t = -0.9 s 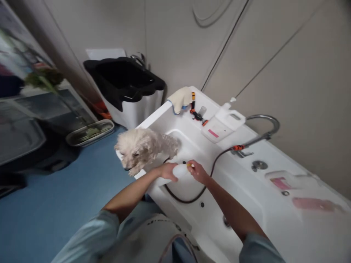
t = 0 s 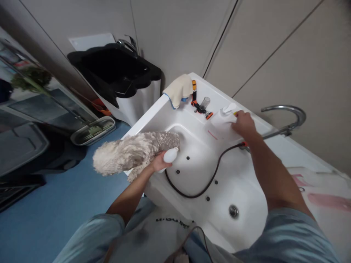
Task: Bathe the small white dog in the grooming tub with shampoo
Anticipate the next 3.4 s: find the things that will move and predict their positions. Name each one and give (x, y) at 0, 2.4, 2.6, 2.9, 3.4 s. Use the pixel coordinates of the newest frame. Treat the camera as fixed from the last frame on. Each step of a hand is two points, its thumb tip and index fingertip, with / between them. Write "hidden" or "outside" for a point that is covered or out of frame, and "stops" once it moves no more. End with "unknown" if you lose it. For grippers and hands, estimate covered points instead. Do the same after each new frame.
large white pump jug with pink label: (223, 124) (195, 185) stops
yellow bottle cap: (236, 114) (198, 165) (197, 165) stops
left hand: (171, 165)/(170, 154) (183, 187)/(187, 175) (184, 187)/(187, 174) (182, 187)/(186, 175) (181, 184)/(186, 173)
right hand: (234, 125)/(236, 117) (197, 162)/(196, 168) unknown

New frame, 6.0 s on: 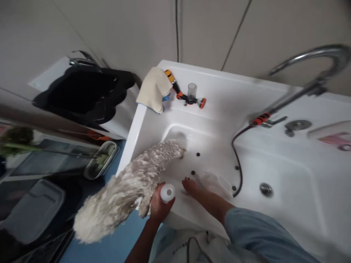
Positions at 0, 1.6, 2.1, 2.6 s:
dark hose with orange connector: (240, 169) hidden (225, 169) (258, 192)
translucent squeeze bottle: (167, 194) (206, 177) (199, 174) (196, 179)
left hand: (170, 197)/(164, 185) (210, 192)/(206, 178) (197, 184)/(196, 173) (195, 186)/(194, 173)

